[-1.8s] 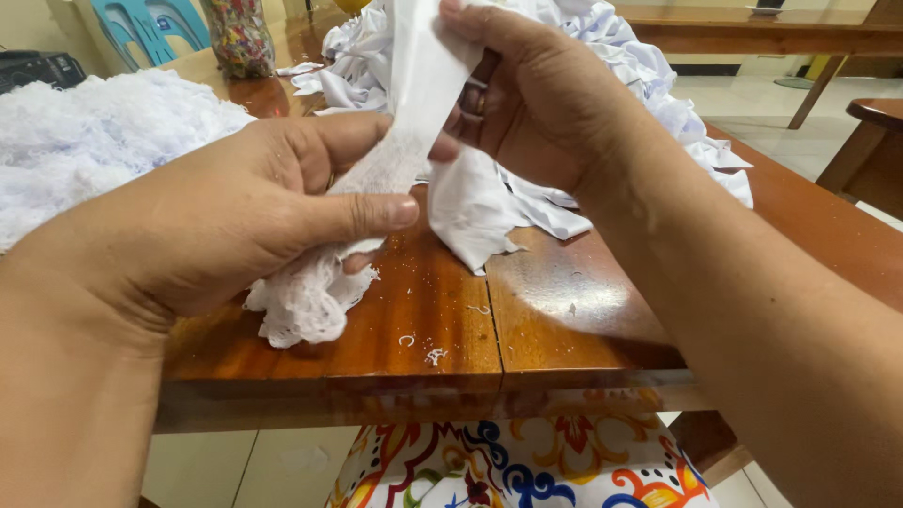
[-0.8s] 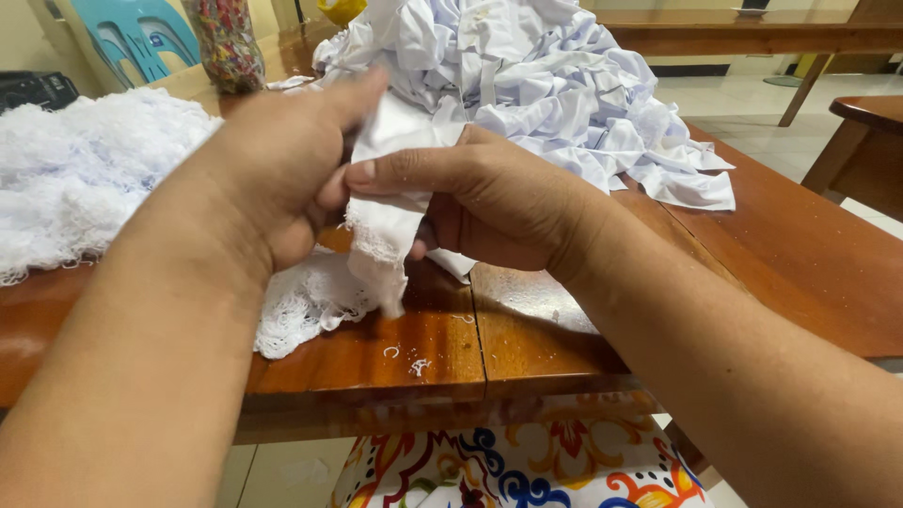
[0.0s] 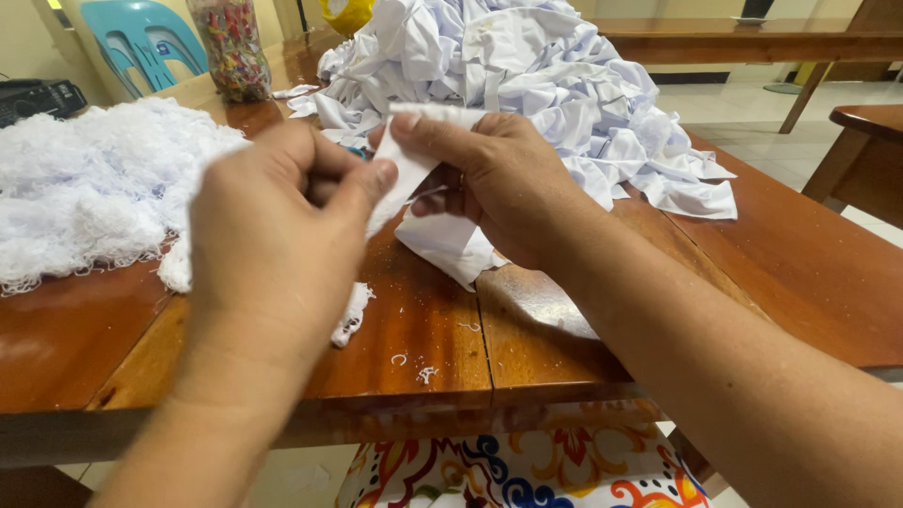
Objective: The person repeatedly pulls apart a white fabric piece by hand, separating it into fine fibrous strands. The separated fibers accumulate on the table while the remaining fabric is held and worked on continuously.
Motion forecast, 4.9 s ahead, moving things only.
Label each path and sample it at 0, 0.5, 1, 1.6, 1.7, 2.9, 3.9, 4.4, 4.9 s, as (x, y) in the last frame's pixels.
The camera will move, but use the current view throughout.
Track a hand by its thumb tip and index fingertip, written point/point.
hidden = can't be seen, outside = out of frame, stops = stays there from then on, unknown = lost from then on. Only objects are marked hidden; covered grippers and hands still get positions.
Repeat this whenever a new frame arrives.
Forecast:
white fabric strip with frayed end: (402, 172) (433, 212) (411, 219) (409, 223) (407, 220) (408, 223) (406, 220) (408, 226) (413, 230)
left hand: (385, 172)/(368, 190) (423, 195)/(412, 216) (395, 171)/(398, 190) (396, 172)/(395, 189) (369, 171)/(370, 181) (378, 176)/(384, 200) (371, 176)/(377, 189) (388, 196)/(401, 205) (393, 204)/(395, 219)
right hand: (410, 120)/(393, 150) (421, 96)/(403, 143) (395, 118)/(379, 164) (395, 126)/(375, 161) (398, 123)/(377, 156) (394, 129)/(371, 158) (399, 122)/(379, 161) (396, 126)/(376, 168) (393, 131)/(373, 169)

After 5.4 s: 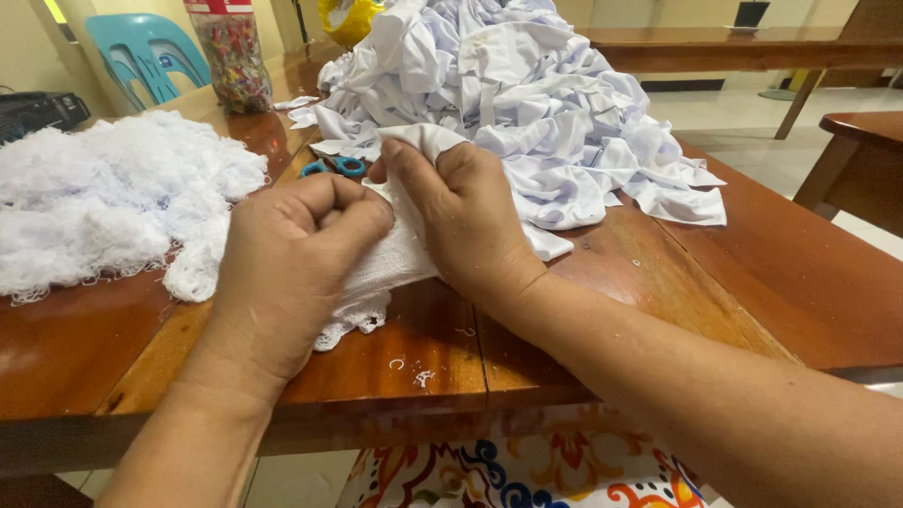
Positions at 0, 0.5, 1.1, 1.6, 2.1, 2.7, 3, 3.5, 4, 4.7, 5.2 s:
white fabric strip with frayed end: (405, 240) (405, 243) (404, 243) (402, 243) (401, 244) (395, 210) (404, 197) (412, 229) (392, 210) (394, 205) (408, 214)
left hand: (379, 214)/(383, 232) (380, 215)/(389, 230) (383, 217)/(389, 224) (374, 220)/(383, 232) (361, 190)/(372, 208) (373, 185)/(382, 207) (420, 216)/(409, 214) (411, 197)/(417, 228) (348, 128)/(356, 152) (347, 136)/(383, 137) (395, 164)/(399, 189)
right hand: (394, 148)/(377, 188) (389, 152)/(371, 185) (390, 149)/(375, 187) (392, 145)/(373, 184) (394, 148)/(371, 184) (410, 121)/(389, 163) (425, 118)/(407, 165) (425, 114)/(401, 157) (406, 119)/(403, 190) (415, 120)/(407, 186) (420, 117)/(402, 179)

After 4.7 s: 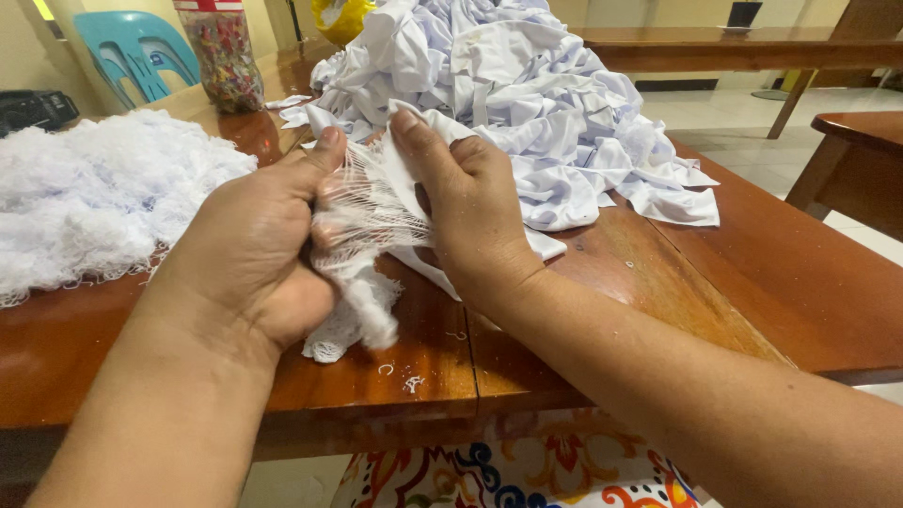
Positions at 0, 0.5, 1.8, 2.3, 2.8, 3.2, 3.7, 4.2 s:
white fabric strip with frayed end: (384, 200) (398, 210) (397, 202) (416, 205) (364, 201) (361, 221) (372, 205) (408, 201)
left hand: (334, 130)/(372, 131) (384, 158)/(389, 184) (386, 183)/(397, 207) (426, 247)/(419, 257) (332, 271)/(320, 281) (392, 182)/(381, 199) (291, 302)/(268, 300) (390, 189)/(389, 154)
right hand: (404, 114)/(397, 181) (409, 111)/(392, 174) (406, 123)/(383, 156) (439, 117)/(411, 140) (428, 133)/(400, 151) (388, 132)/(365, 163) (413, 139)/(388, 124) (348, 230)/(348, 204)

